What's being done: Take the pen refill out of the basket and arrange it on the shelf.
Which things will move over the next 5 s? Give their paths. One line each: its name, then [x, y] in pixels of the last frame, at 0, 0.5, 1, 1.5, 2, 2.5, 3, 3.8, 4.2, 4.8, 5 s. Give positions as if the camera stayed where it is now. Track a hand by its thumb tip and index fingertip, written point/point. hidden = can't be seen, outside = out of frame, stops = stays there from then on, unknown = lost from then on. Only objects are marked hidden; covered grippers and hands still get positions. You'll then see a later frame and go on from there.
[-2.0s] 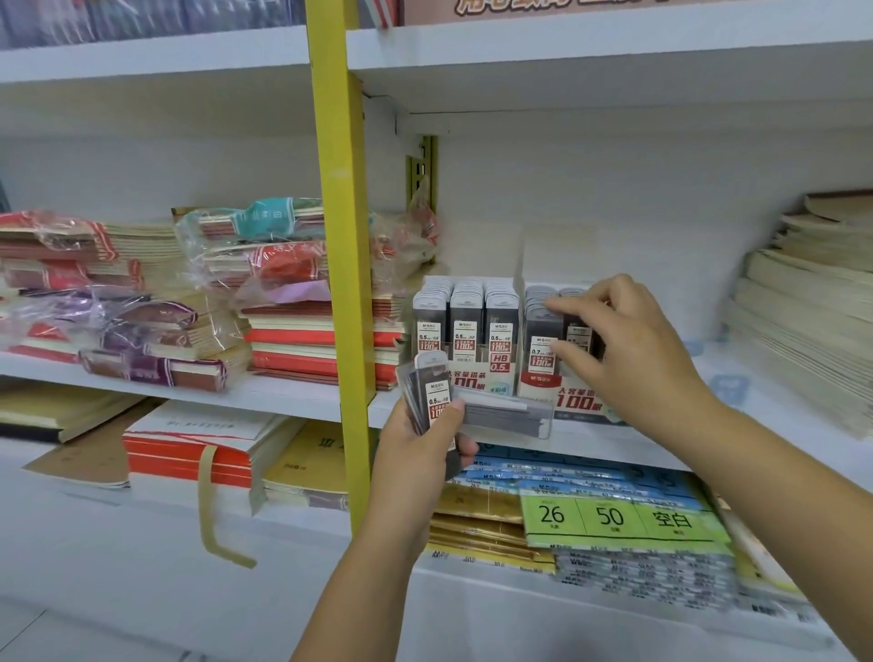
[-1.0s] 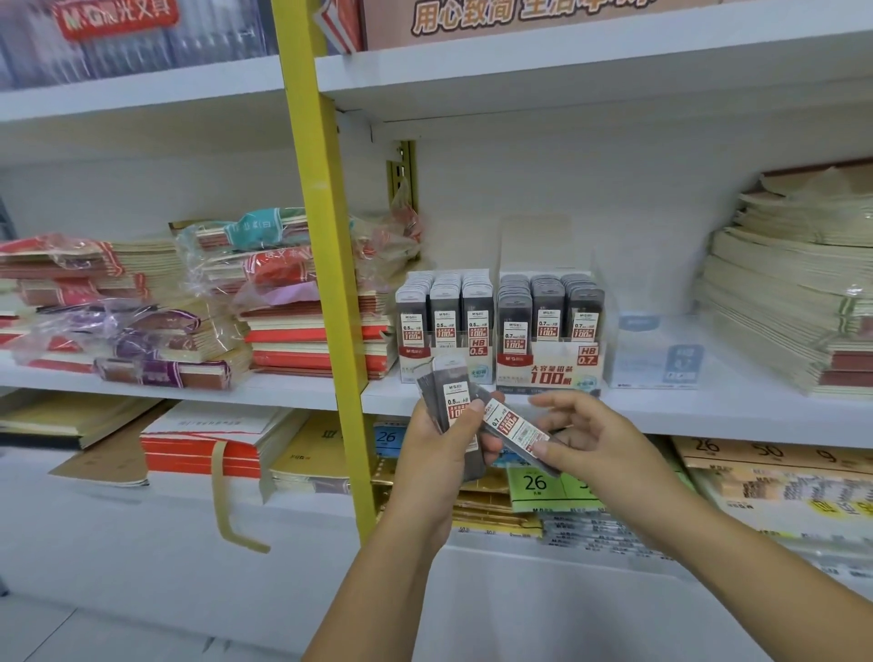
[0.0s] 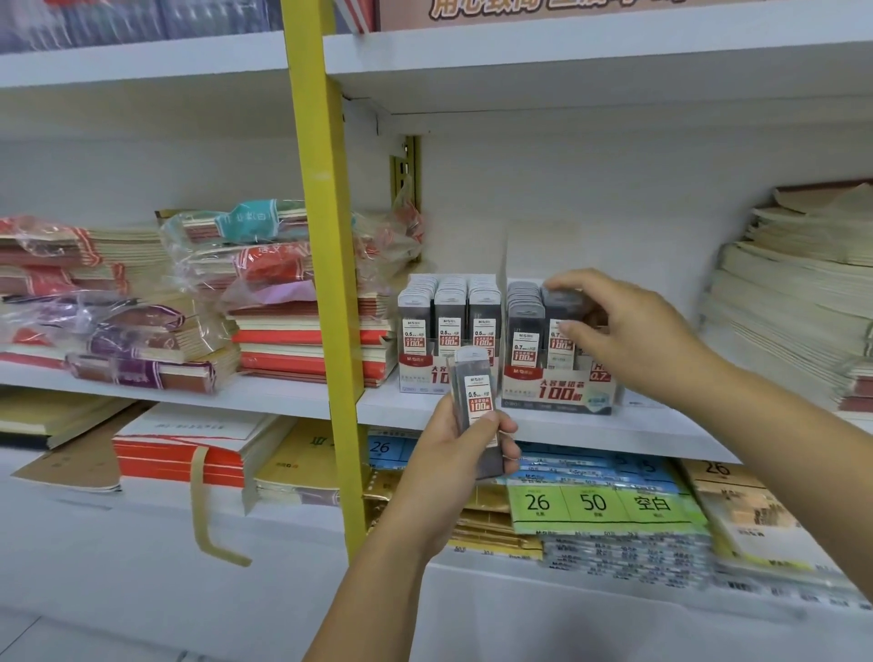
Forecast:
grey pencil lead refill case: [479, 408] [490, 408] [484, 393] [453, 308] [448, 334] [451, 335] [451, 335] [451, 335] [451, 335] [451, 335] hidden
grey pencil lead refill case: [455, 409] [464, 403] [445, 423] [392, 415] [407, 407] [492, 437] [524, 447] [593, 289] [562, 345] [563, 339] hidden
left hand: [496, 411]/[504, 401] [499, 411]/[504, 389] [476, 410]/[484, 394] [397, 399]/[410, 388] [410, 395]/[426, 383] [504, 440]/[527, 423] [504, 455]/[496, 437] [525, 411]/[505, 354] [521, 416]/[506, 360] [520, 602]/[532, 562] outside
right hand: [560, 323]/[547, 279] [577, 321]/[573, 281] [493, 361]/[486, 334] [459, 276]/[443, 259] [454, 298]/[451, 283] [514, 403]/[502, 394] [572, 451]/[552, 402] [595, 283]/[624, 236] [570, 331]/[567, 299] [662, 499]/[645, 484] outside

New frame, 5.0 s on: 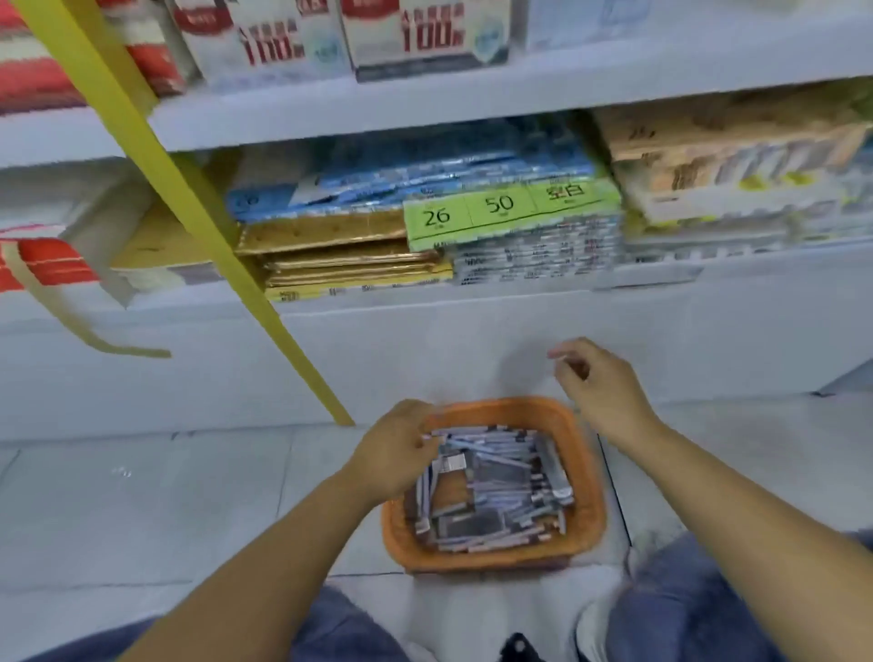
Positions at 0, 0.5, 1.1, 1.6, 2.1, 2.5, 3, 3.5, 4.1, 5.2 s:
grey pencil lead refill case: [554, 468] [543, 452] [504, 469] [505, 490] [516, 495] [506, 502] [470, 518] [511, 431] [498, 296] [445, 63]
grey pencil lead refill case: hidden hidden hidden hidden hidden hidden hidden hidden [420, 342] [358, 151]
grey pencil lead refill case: hidden hidden hidden hidden hidden hidden hidden hidden [394, 329] [281, 139]
grey pencil lead refill case: hidden hidden hidden hidden hidden hidden hidden hidden [386, 330] [263, 142]
grey pencil lead refill case: hidden hidden hidden hidden hidden hidden hidden hidden [378, 336] [250, 148]
left hand: [434, 438]/[440, 411] [447, 494]/[432, 469] [435, 490]/[424, 465] [435, 489]/[435, 472] [452, 477]/[446, 459] [434, 461]/[429, 462] [424, 492]/[419, 492] [477, 439]/[474, 442] [430, 328]/[440, 331] [343, 106]/[321, 108]
right hand: [559, 362]/[546, 356] [531, 477]/[544, 443] [521, 470]/[510, 458] [508, 490]/[515, 475] [514, 491]/[516, 482] [501, 496]/[502, 497] [465, 513]/[470, 502] [503, 430]/[498, 417] [493, 290]/[482, 271] [496, 68]/[502, 32]

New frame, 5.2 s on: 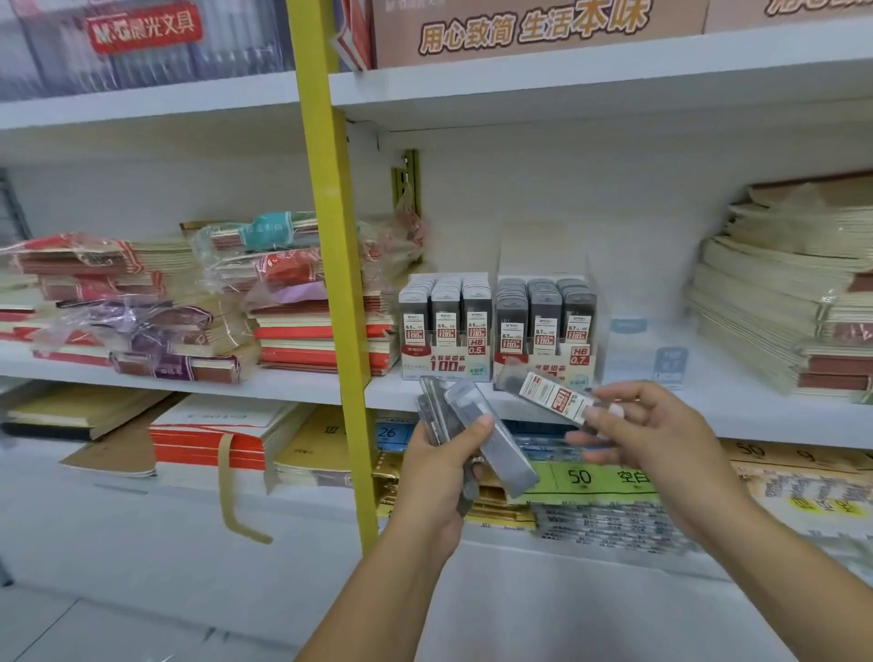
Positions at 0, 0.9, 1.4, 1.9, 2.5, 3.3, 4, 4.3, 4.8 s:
grey pencil lead refill case: [552, 397] [515, 329] [510, 335] stops
grey pencil lead refill case: [492, 438] [429, 401] [470, 423] [494, 434] [497, 432] [545, 333] stops
grey pencil lead refill case: [447, 423] [387, 389] [428, 406] [439, 410] [443, 409] [487, 418] [535, 410] [541, 413] [545, 427]
grey pencil lead refill case: [436, 423] [378, 393] [420, 408] [430, 412] [434, 409] [472, 416] [500, 428] [468, 420] [460, 409]
grey pencil lead refill case: [428, 426] [373, 396] [413, 412] [422, 416] [426, 416] [455, 419] [481, 440] [453, 428] [447, 414]
left hand: [491, 415]/[472, 407] [427, 380]/[406, 362] [474, 401]/[457, 388] [481, 411]/[470, 402] [480, 409]/[473, 399] [485, 399]/[503, 391] [523, 415]/[529, 413] [515, 433]/[502, 404] [486, 396]/[493, 388]
right hand: [587, 414]/[591, 396] [467, 293]/[466, 277] [467, 468]/[466, 405] [508, 446]/[487, 419] [494, 446]/[494, 407] [554, 325]/[551, 287] [549, 377]/[549, 357] [566, 404]/[570, 379] [535, 421]/[524, 355]

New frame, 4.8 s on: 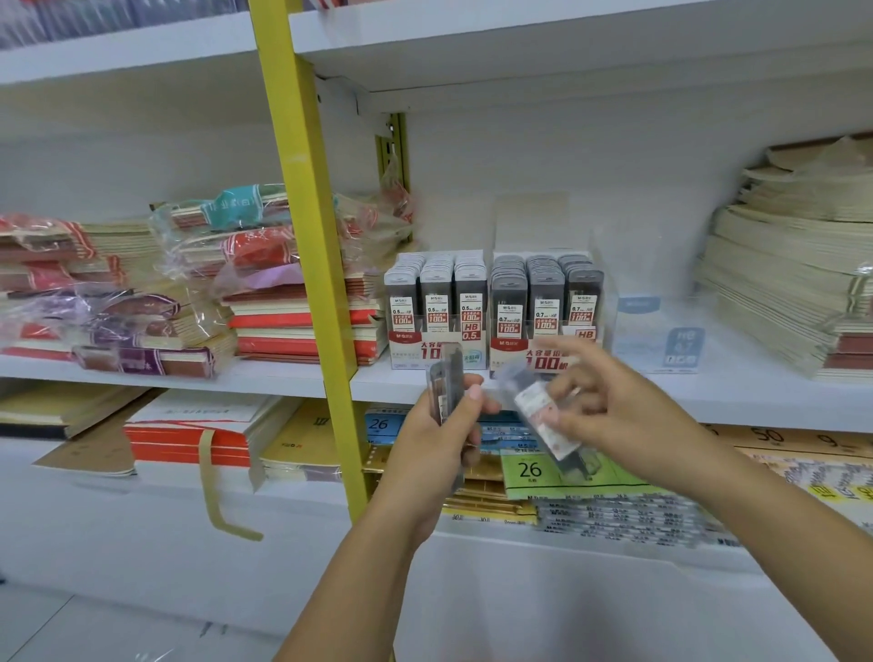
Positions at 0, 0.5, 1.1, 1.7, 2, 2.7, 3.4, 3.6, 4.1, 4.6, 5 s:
grey pencil lead refill case: [548, 422] [559, 284] [550, 315] [550, 315] [550, 315] hidden hidden hidden hidden hidden hidden
grey pencil lead refill case: [453, 403] [472, 402] [511, 412] [540, 400] [547, 421] [557, 286] [548, 319] stops
grey pencil lead refill case: [439, 408] [447, 409] [477, 424] [451, 423] [457, 419] [469, 408] [475, 409] [494, 411] [542, 413] [562, 392] [609, 271]
left hand: [483, 387]/[490, 378] [474, 383]/[503, 393] [518, 402]/[522, 389] [513, 418]/[497, 390] [511, 412]/[500, 392] [484, 374]/[493, 374] [489, 377]/[499, 373] [505, 384]/[523, 383] [546, 427]/[547, 382] [522, 421]/[539, 413] [544, 387]/[518, 327]
right hand: [537, 414]/[524, 341] [557, 283]/[557, 231] [539, 350]/[518, 327] [570, 401]/[569, 374] [545, 416]/[553, 399] [554, 280]/[550, 230] [564, 296]/[550, 265] [547, 343]/[528, 333] [547, 376]/[550, 371] [598, 339]/[601, 354] [623, 237]/[626, 225]

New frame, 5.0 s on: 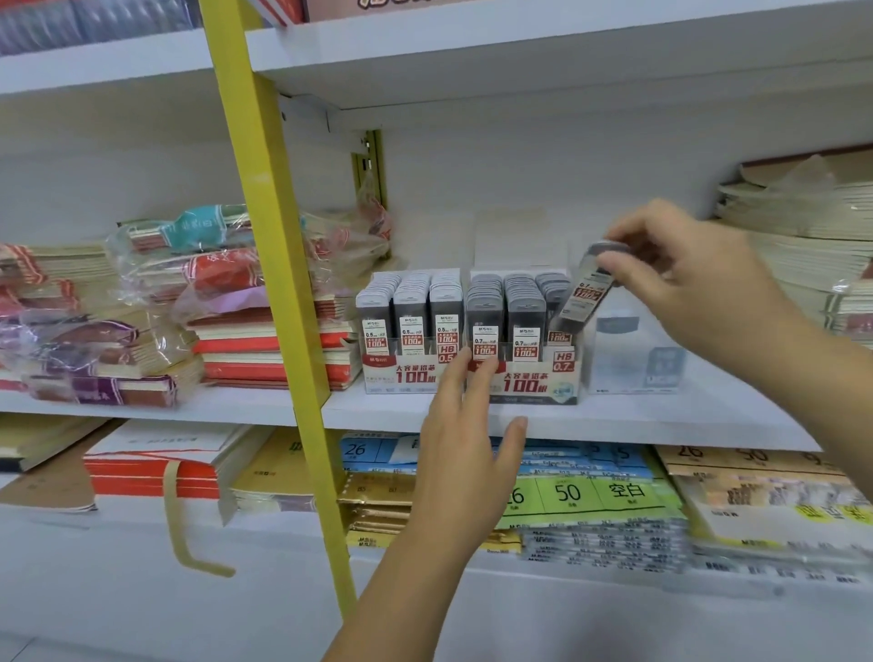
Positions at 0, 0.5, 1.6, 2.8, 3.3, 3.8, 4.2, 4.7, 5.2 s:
grey pencil lead refill case: [584, 293] [560, 331] hidden hidden [565, 346] [565, 346] [565, 346] [565, 346] hidden
grey pencil lead refill case: hidden hidden outside outside [549, 543] [547, 486] [560, 463] [588, 295] [562, 334]
grey pencil lead refill case: hidden hidden outside outside [525, 531] [522, 474] [499, 460] [484, 398] [487, 377]
left hand: [522, 412]/[495, 349] [507, 422]/[499, 361] outside outside [545, 542]/[557, 526] [531, 484]/[553, 473] [548, 503]/[531, 456] [489, 401]/[497, 387] [491, 386]/[499, 377]
right hand: [597, 258]/[600, 245] [568, 304]/[556, 275] outside outside [557, 507]/[546, 472] [562, 451]/[553, 426] [578, 443]/[561, 395] [606, 284]/[617, 253] [572, 310]/[558, 285]

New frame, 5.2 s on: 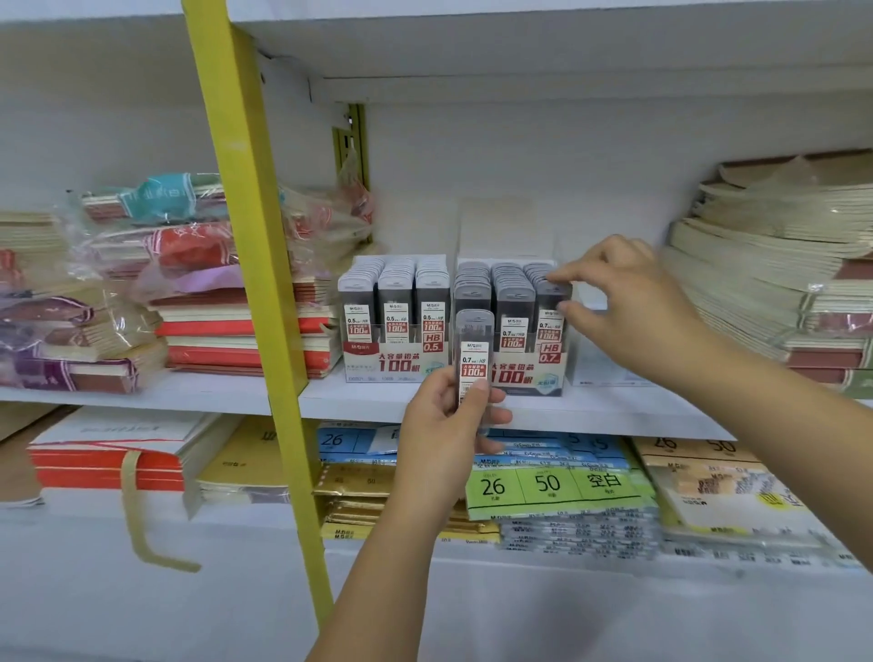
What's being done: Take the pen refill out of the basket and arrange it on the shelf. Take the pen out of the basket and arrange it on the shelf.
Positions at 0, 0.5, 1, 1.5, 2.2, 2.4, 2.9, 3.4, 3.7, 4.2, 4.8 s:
grey pencil lead refill case: [473, 367] [564, 270] [557, 312] [552, 333] stops
bunch of pastel pens: outside outside outside outside outside outside outside outside outside outside [495, 548]
purple pen: outside outside outside outside outside outside outside outside outside outside [582, 536]
left hand: [478, 376]/[486, 367] [481, 353]/[459, 313] [486, 373]/[450, 320] [489, 404]/[456, 334] outside outside outside outside outside outside [490, 577]/[493, 582]
right hand: [560, 300]/[547, 275] [585, 245]/[588, 214] [567, 285]/[552, 256] [588, 331]/[573, 278] outside outside outside outside outside outside [610, 563]/[587, 548]

